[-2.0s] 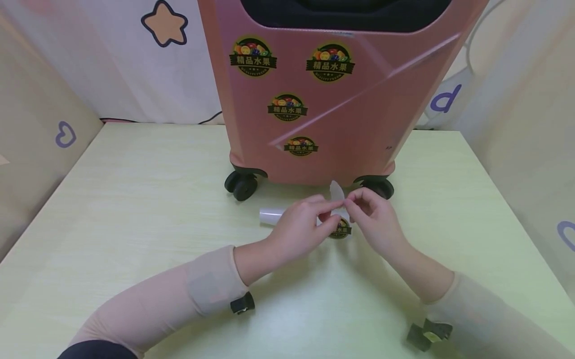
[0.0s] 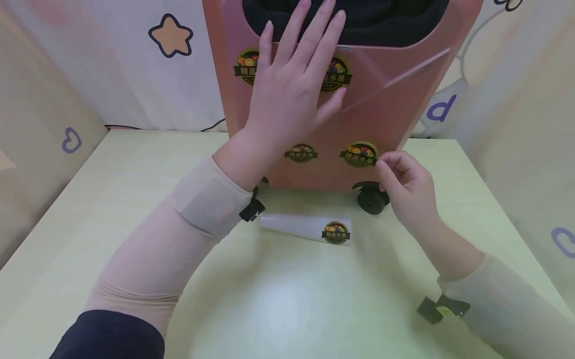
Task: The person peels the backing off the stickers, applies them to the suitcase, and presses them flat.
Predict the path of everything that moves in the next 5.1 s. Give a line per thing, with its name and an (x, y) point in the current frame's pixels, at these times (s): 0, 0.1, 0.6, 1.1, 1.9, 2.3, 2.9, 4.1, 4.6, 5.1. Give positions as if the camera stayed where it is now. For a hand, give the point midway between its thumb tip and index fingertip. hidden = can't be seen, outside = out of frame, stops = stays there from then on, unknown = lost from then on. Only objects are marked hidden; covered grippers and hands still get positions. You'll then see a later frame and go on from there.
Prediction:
round fruit-label sticker: (359, 155) (361, 147) (359, 133) (359, 131) stops
left hand: (342, 64) (346, 62) (353, 89) (353, 92) (353, 87) stops
right hand: (374, 165) (376, 159) (372, 146) (373, 143) (373, 141) (374, 142) (367, 158) (339, 167) (359, 165) (336, 168)

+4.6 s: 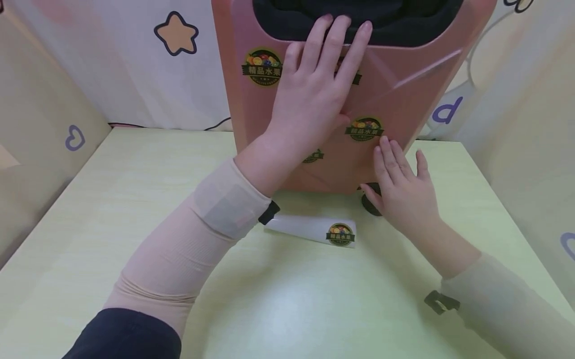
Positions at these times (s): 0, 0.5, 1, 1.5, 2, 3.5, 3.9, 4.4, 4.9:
right hand: (365, 167) (343, 169) (339, 164) (344, 164) (359, 161) (356, 155) (364, 155) (350, 161) (339, 156)

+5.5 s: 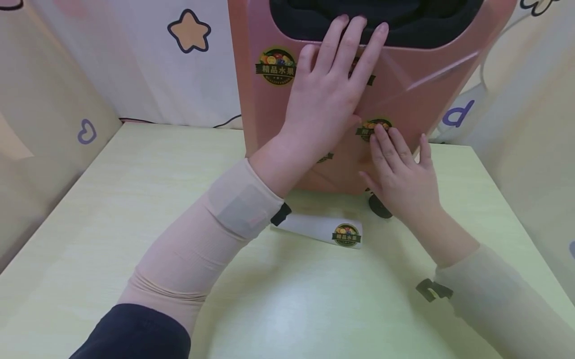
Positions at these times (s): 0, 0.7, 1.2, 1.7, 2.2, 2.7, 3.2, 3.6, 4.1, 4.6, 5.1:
right hand: (363, 154) (376, 155) (373, 156) (350, 152) (363, 149) (374, 152) (355, 154) (360, 152) (365, 148) (374, 157) (367, 195)

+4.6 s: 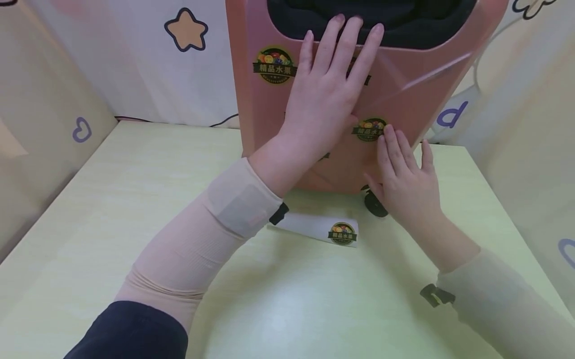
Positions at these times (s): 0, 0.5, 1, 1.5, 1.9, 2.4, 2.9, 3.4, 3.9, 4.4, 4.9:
round fruit-label sticker: (342, 233) (342, 233) (342, 233) (342, 233) (336, 219) (331, 218) (331, 218) (335, 222) (333, 219) (349, 204) (351, 203)
curled white sticker backing sheet: (313, 227) (313, 227) (313, 227) (313, 227) (308, 213) (297, 213) (291, 205) (288, 206) (292, 206) (303, 205) (300, 225)
right hand: (369, 156) (363, 193) (360, 215) (355, 217) (350, 207) (346, 206) (330, 223) (327, 223) (335, 217) (357, 198) (354, 200)

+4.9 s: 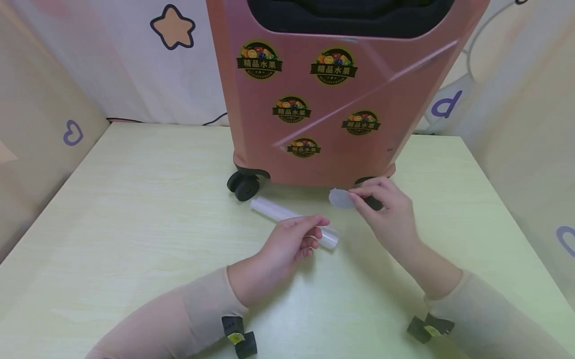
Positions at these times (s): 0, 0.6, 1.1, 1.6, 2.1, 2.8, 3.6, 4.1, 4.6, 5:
round fruit-label sticker: (341, 198) (330, 195) (327, 188) (337, 186) (350, 157) stops
left hand: (326, 218) (317, 199) (316, 196) (322, 191) (323, 185) (325, 170) (345, 62) stops
right hand: (347, 195) (341, 201) (351, 194) (349, 189) (362, 166) (361, 162) (363, 163) (366, 163) (338, 182) (329, 176)

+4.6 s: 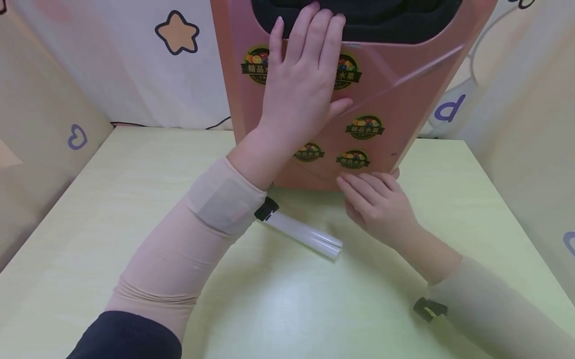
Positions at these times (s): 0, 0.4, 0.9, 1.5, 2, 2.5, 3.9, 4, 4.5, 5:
right hand: (342, 186) (333, 180) (352, 171) (335, 174) (355, 169) (336, 182) (356, 176) (357, 176) (358, 176) (338, 183)

